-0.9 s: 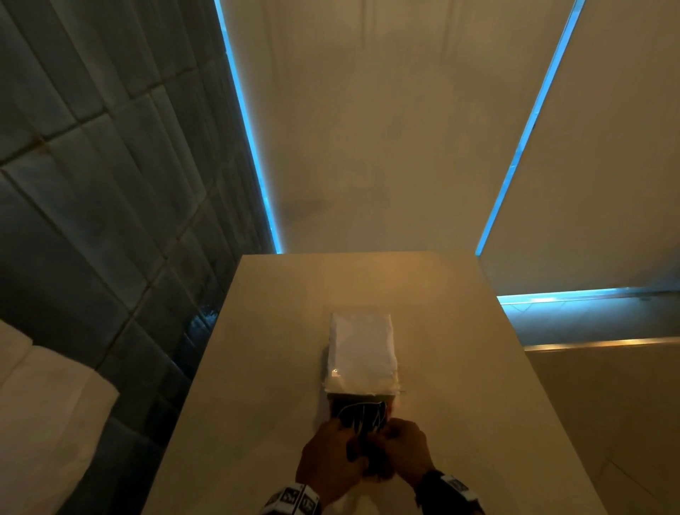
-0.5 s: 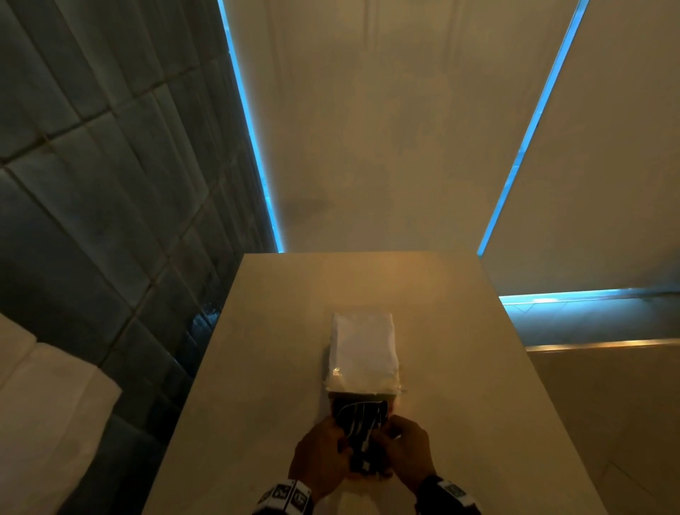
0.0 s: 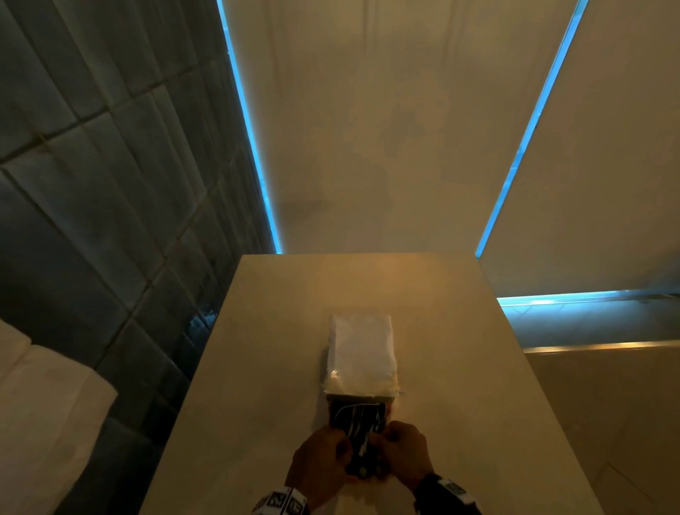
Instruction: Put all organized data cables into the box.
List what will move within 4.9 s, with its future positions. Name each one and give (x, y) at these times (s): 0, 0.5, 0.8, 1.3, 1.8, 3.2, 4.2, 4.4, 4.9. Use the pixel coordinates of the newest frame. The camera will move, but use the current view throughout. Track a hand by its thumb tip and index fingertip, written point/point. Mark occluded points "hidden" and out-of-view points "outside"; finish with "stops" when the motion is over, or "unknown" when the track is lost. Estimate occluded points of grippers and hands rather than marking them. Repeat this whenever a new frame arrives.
left hand: (348, 450)/(350, 448) (356, 457)/(356, 429) (339, 455)/(332, 441) (340, 448)/(338, 424) (350, 437)/(350, 429) (338, 449)/(339, 455) (344, 431)/(336, 423) (347, 432)/(341, 423) (372, 448)/(349, 430)
right hand: (374, 435)/(379, 445) (367, 435)/(373, 441) (368, 439)/(374, 442) (356, 438)/(372, 431) (382, 430)/(384, 432) (386, 460)/(388, 449) (379, 447)/(383, 413) (378, 444)/(386, 394) (378, 441)/(376, 400)

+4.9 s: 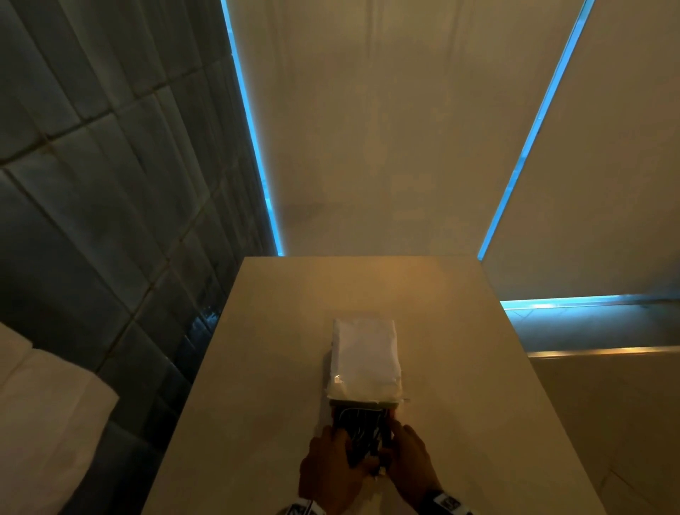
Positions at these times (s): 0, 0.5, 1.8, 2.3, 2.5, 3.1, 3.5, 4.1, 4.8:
orange-edged box tray: (363, 441) (363, 441) (363, 441) (363, 442) (363, 443) (364, 426) (364, 419) (365, 418) (364, 411)
bundle of black and white data cables: (365, 437) (365, 440) (367, 437) (363, 440) (363, 440) (364, 425) (365, 419) (365, 418) hidden
left hand: (377, 455)/(353, 436) (357, 455)/(353, 448) (370, 456)/(352, 452) (353, 451)/(327, 445) (358, 444)/(333, 443) (344, 415)/(332, 420) (346, 419)/(337, 412) (330, 412)/(327, 409) (345, 418)/(330, 390)
right hand: (382, 448)/(380, 406) (381, 473)/(390, 461) (390, 460)/(394, 456) (375, 428)/(392, 448) (375, 420)/(390, 445) (378, 411)/(385, 432) (380, 431)/(388, 417) (377, 427)/(390, 410) (383, 420)/(389, 397)

